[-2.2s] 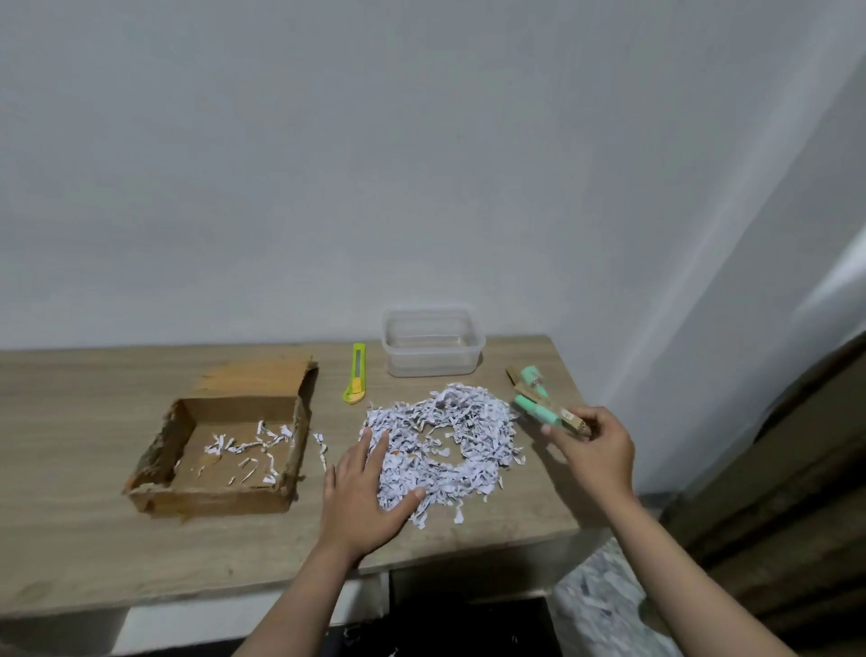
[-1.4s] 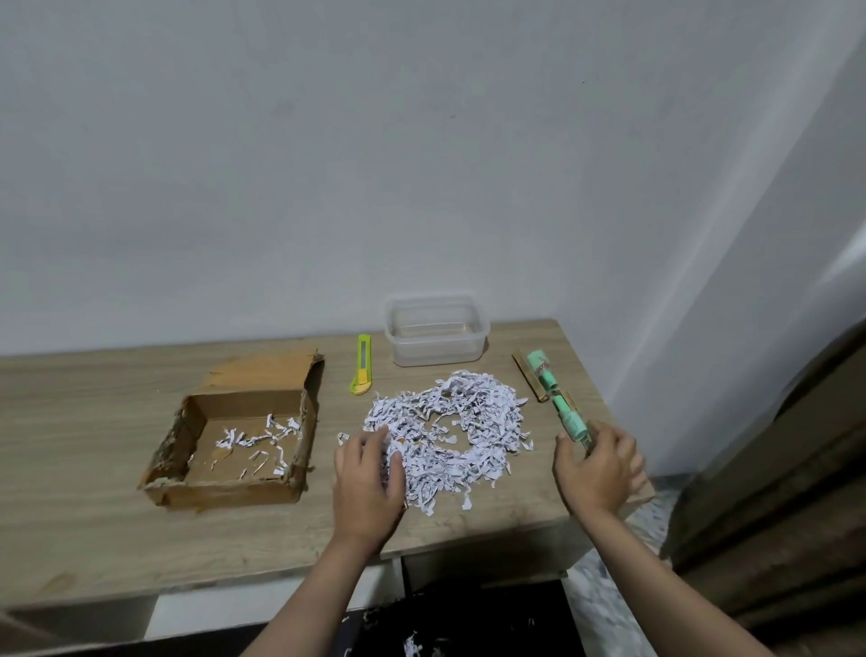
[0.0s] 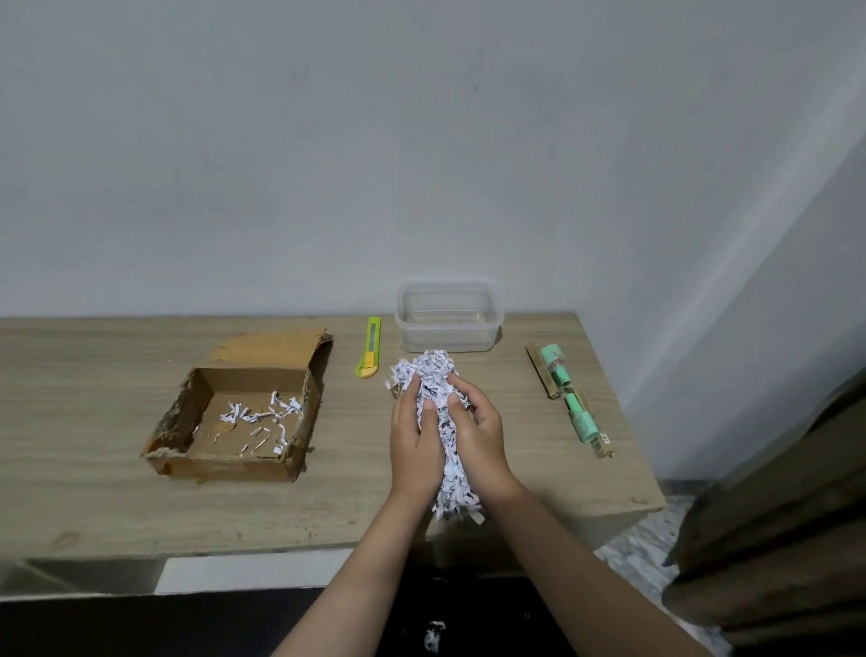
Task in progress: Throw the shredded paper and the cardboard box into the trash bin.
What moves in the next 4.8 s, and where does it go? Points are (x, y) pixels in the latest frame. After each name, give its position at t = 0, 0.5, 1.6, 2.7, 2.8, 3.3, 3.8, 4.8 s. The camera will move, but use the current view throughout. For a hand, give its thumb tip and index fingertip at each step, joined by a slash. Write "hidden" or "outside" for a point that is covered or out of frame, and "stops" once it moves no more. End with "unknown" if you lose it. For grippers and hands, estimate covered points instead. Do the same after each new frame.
pile of white shredded paper: (438, 420) (435, 504) (445, 614) (435, 630) stops
left hand: (428, 400)/(420, 374) (422, 483)/(415, 445) (435, 603)/(429, 576) (381, 632)/(380, 615) (369, 613)/(363, 589) (378, 489)/(358, 461) (373, 492)/(363, 458) (368, 494)/(363, 454)
right hand: (446, 396)/(441, 376) (445, 478)/(441, 454) (453, 601)/(449, 585) (463, 623)/(454, 613) (461, 606)/(452, 596) (448, 452)/(440, 444) (423, 383)/(413, 373) (411, 487)/(402, 481)

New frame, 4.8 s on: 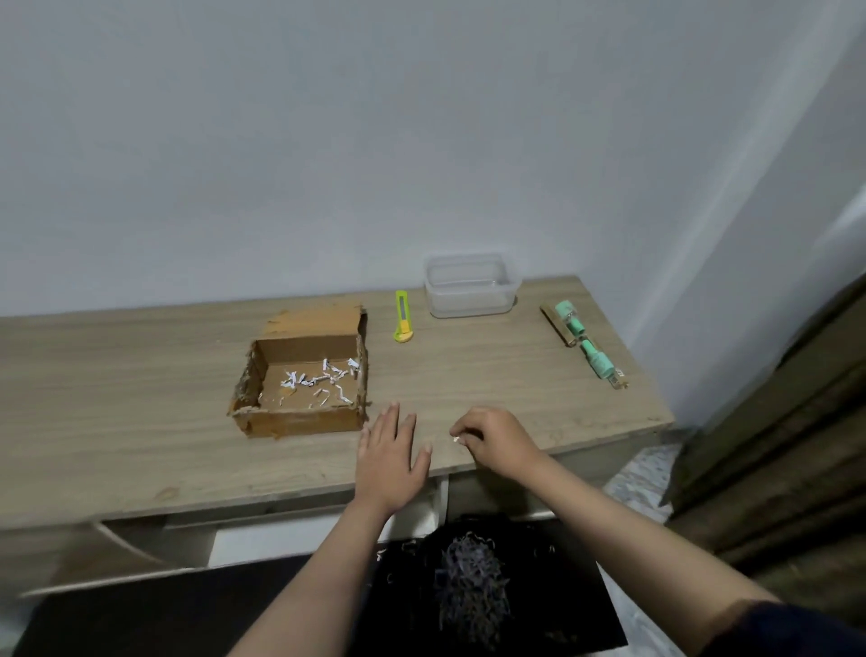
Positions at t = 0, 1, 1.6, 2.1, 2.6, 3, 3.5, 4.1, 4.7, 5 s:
brown cardboard box: (303, 381) (303, 381) (303, 381) (316, 381) (325, 381) (331, 387) (338, 385) (440, 400) (549, 505) (507, 543)
small white paper scrap: (456, 439) (492, 537) hidden hidden hidden hidden hidden hidden hidden hidden
left hand: (428, 443)/(413, 411) (384, 506)/(391, 454) (284, 451)/(244, 419) (263, 416)/(245, 382) (263, 415)/(239, 381) (265, 417)/(218, 385) (259, 413)/(241, 379) (368, 442)/(353, 403) (566, 620)/(535, 565) outside/(494, 607)
right hand: (463, 437)/(453, 432) (512, 536)/(495, 537) (403, 413)/(391, 408) (345, 315)/(346, 332) (361, 317)/(352, 318) (342, 337)/(345, 330) (323, 384)/(354, 351) (436, 416)/(466, 373) (638, 575)/(661, 520) (587, 613)/(603, 548)

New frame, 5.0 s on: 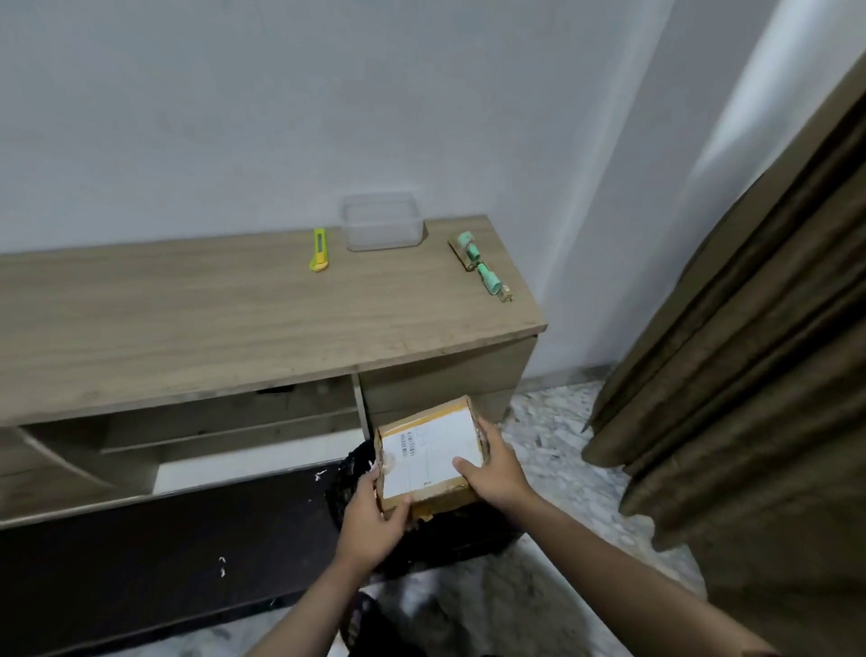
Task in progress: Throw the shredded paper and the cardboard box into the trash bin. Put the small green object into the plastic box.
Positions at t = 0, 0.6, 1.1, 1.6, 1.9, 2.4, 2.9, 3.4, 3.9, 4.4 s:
brown cardboard box: (432, 456) (405, 498) (405, 498) (405, 498) hidden hidden hidden hidden hidden hidden
small green bottle on cardboard strip: (491, 282) (491, 282) (491, 282) (491, 279) (504, 270) (474, 235) (475, 242) (461, 220) (392, 190) (374, 227)
small green bottle on cardboard strip: (467, 249) (467, 249) (467, 249) (467, 249) (467, 249) (465, 237) (462, 253) (456, 226) (384, 189) (368, 222)
left hand: (408, 497)/(385, 469) (396, 452)/(373, 428) (405, 347)/(400, 330) (410, 297)/(391, 284) (413, 298)/(392, 283) (413, 298)/(392, 281) (414, 298)/(393, 281) (393, 275)/(370, 269) (390, 278)/(365, 261) (390, 278)/(365, 260)
right hand: (454, 459)/(474, 417) (431, 382)/(447, 353) (442, 330)/(442, 305) (482, 282)/(493, 263) (497, 270)/(502, 251) (453, 226)/(476, 226) (459, 262)/(456, 248) (447, 236)/(445, 216) (381, 203)/(374, 185) (378, 233)/(364, 224)

